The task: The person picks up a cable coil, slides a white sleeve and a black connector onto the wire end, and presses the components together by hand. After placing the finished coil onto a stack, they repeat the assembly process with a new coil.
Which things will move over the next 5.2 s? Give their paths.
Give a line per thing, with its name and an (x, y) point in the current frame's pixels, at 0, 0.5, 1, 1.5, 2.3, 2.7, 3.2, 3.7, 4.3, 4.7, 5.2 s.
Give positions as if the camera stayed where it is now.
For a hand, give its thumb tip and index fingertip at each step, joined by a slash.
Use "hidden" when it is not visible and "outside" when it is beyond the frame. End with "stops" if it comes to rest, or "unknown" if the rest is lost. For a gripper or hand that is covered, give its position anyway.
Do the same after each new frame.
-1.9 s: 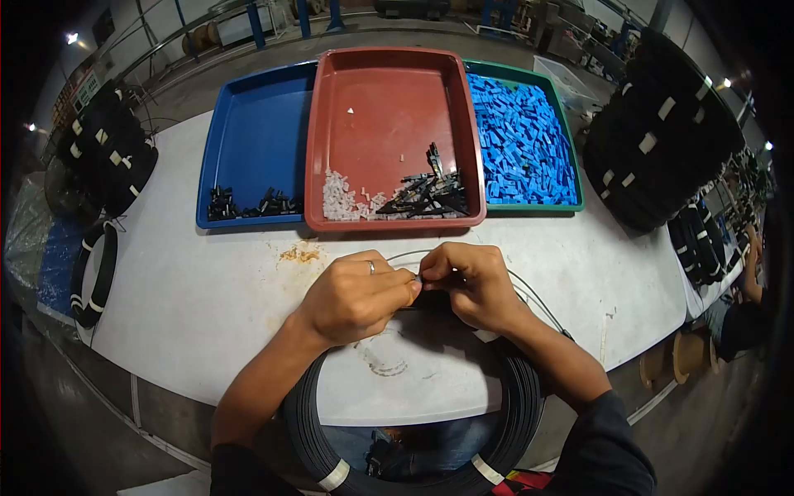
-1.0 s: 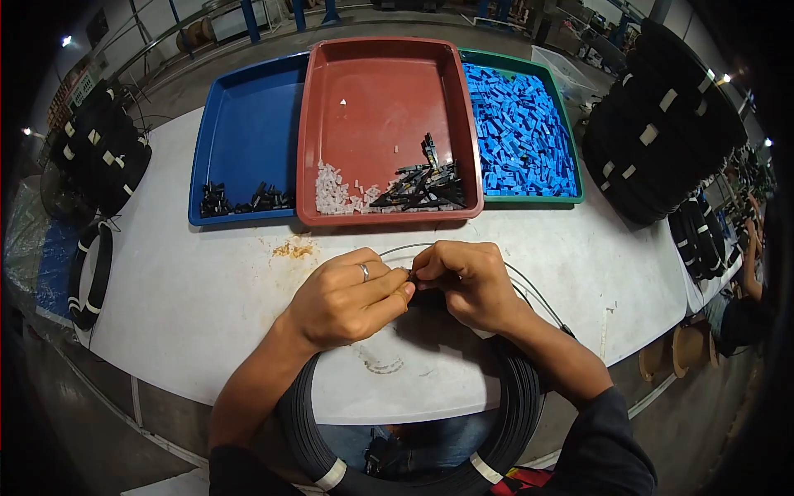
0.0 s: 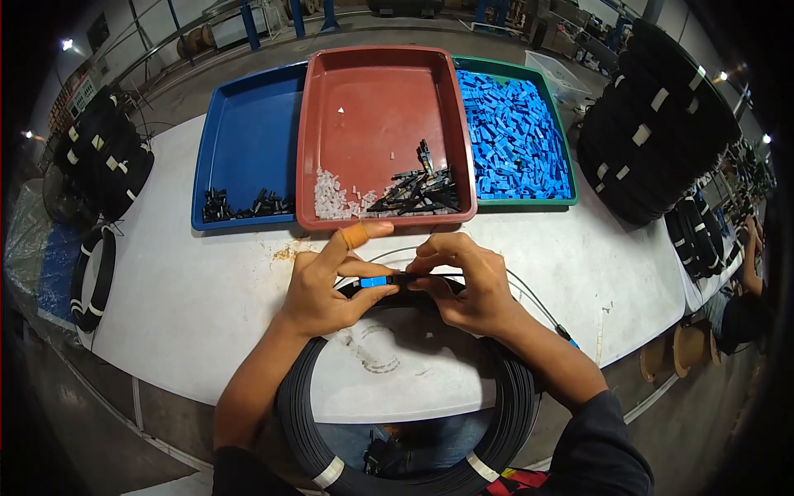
black cable coil with blue connectors: (407, 397) (405, 397) (402, 397) (406, 413) (426, 448) (427, 413) (430, 393) (420, 418) (432, 401) (433, 397) (433, 394)
left hand: (391, 289)/(382, 228) (381, 281)/(368, 233) (259, 455)/(240, 426) (334, 473)/(332, 449) outside (398, 489)/outside (402, 470)/outside outside (426, 321)/(466, 272) (423, 262)/(461, 240) (445, 235)/(463, 234)
right hand: (417, 280)/(423, 248) (421, 278)/(425, 261) (436, 333)/(429, 255) (444, 324)/(430, 265) (480, 328)/(532, 277) (559, 349)/(550, 313) (644, 296)/(639, 271) (533, 280)/(521, 264) (531, 286)/(519, 265) (522, 286)/(519, 261) (554, 346)/(549, 331)

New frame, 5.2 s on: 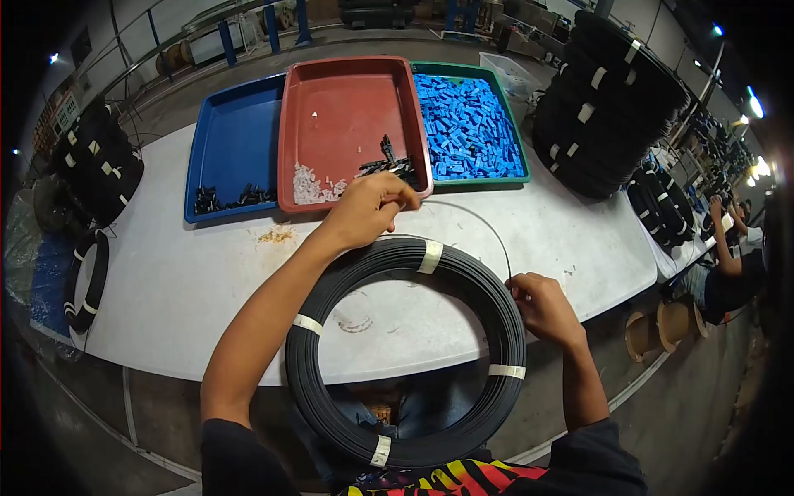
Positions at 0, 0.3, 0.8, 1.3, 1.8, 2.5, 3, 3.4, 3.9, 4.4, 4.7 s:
black cable coil with blue connectors: (406, 351) (405, 352) (403, 352) (402, 353) (407, 354) (641, 170) (615, 77) (606, 87) (611, 83) (611, 86) (617, 80)
left hand: (402, 203)/(418, 203) (366, 237)/(374, 233) (313, 325)/(311, 278) (336, 363)/(303, 287) (326, 358)/(303, 291) (627, 23)/outside outside (597, 10)/outside outside outside/(574, 4) (531, 10)/(532, 29)
right hand: (517, 303)/(510, 289) (538, 294)/(527, 276) (529, 370)/(524, 326) (480, 382)/(528, 331) (499, 373)/(532, 323) unknown

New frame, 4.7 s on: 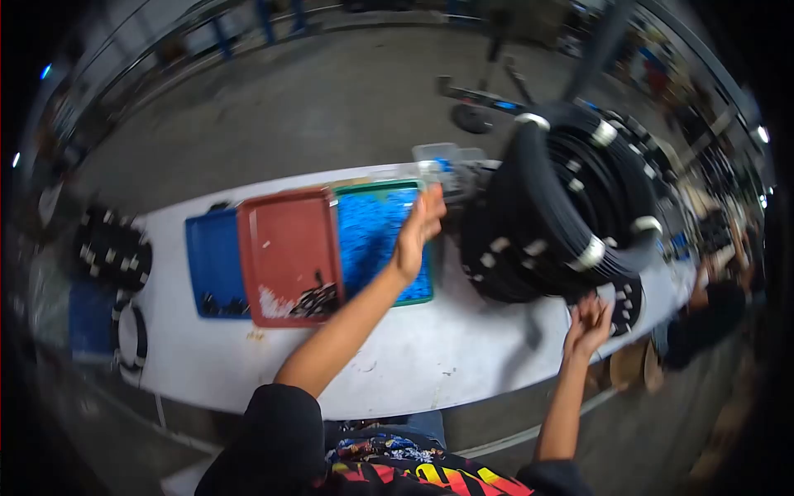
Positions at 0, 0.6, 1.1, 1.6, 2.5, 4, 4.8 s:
black cable coil with bare ends: (130, 337) (130, 337) (130, 337) (130, 338) (216, 396) (301, 397) (302, 398)
left hand: (416, 198)/(436, 187) (229, 421)/(231, 418) (137, 377)/(140, 393) (136, 364)/(126, 372) (211, 434)/(194, 425) (240, 382)/(232, 380) (229, 392)/(222, 389)
right hand: (609, 307)/(599, 294) (289, 374)/(290, 371) (149, 334)/(151, 321) (140, 317)/(133, 296) (243, 381)/(225, 361) (333, 341)/(336, 335) (316, 336)/(322, 338)

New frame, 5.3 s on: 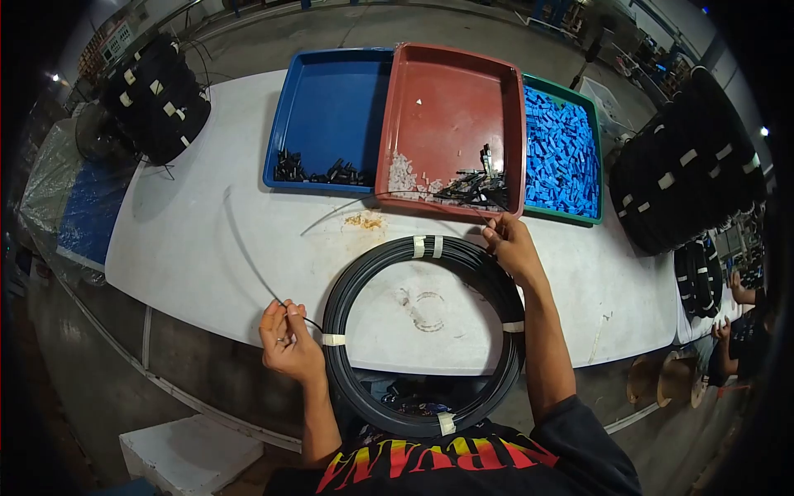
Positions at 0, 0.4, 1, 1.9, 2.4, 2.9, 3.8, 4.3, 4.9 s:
black cable coil with bare ends: (424, 334) (425, 334) (424, 335) (418, 321) (419, 308) (435, 315) (474, 292) (465, 296) (460, 299)
left hand: (288, 308)/(274, 301) (281, 316)/(273, 304) (319, 283)/(322, 270) (367, 281)/(390, 239) (410, 242)/(451, 220) (420, 247)/(435, 215) (395, 256)/(388, 226) (394, 254)/(388, 228) (389, 252)/(384, 229)
right hand: (483, 228)/(487, 233) (558, 216)/(552, 223) (559, 214)/(556, 210) (491, 60)/(493, 57) (456, 172)/(450, 168) (459, 219)/(459, 217) (455, 230)/(458, 228) (452, 228)/(457, 226) (458, 220)/(461, 220)

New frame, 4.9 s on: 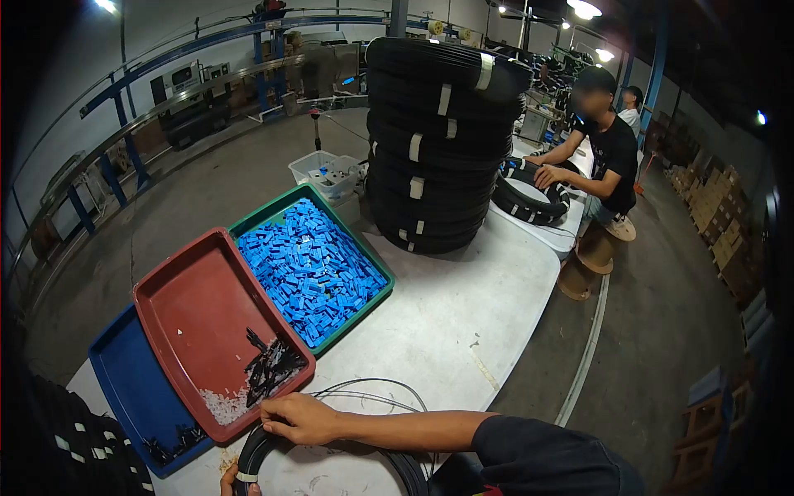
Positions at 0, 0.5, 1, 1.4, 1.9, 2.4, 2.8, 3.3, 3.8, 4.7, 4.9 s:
black cable coil with bare ends: (331, 471) (330, 470) (330, 468) (328, 469) (310, 482) outside stops
left hand: (254, 484)/(238, 468) (251, 484)/(235, 467) (251, 483)/(235, 467) (249, 483)/(236, 468) (250, 480)/(235, 467) (185, 444)/(177, 433) (174, 427)/(173, 422) (185, 436)/(178, 427) (178, 428)/(176, 425) (190, 437)/(190, 432) (181, 429)/(181, 425)

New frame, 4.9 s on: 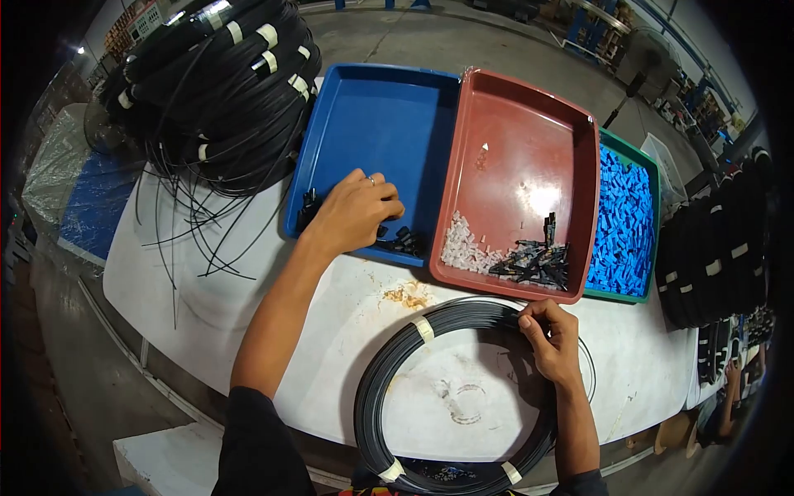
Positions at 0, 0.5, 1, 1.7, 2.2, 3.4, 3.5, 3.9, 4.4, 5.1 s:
black cable coil with bare ends: (457, 397) (455, 394) (459, 393) (461, 396) (463, 402) (460, 395) (464, 397) (488, 414) (490, 414) (505, 414)
small black connector: hidden hidden hidden hidden hidden hidden (403, 236) (529, 268) (554, 314) (550, 316)
left hand: (387, 223)/(393, 220) (385, 217)/(404, 218) (400, 242)/(406, 230) (401, 240)/(407, 233) (418, 240)/(418, 223) (399, 245)/(401, 234) (399, 243)/(399, 233) (528, 274)/(532, 261) (549, 317)/(557, 307) (542, 320)/(546, 308)
right hand: (522, 317)/(524, 321) (523, 315)/(525, 320) (523, 317)/(525, 321) (523, 318)/(525, 321) (522, 321)/(526, 322) (524, 318)/(526, 320) (525, 316)/(526, 317) (559, 299)/(559, 296) (565, 322)/(566, 321) (564, 323)/(565, 319)

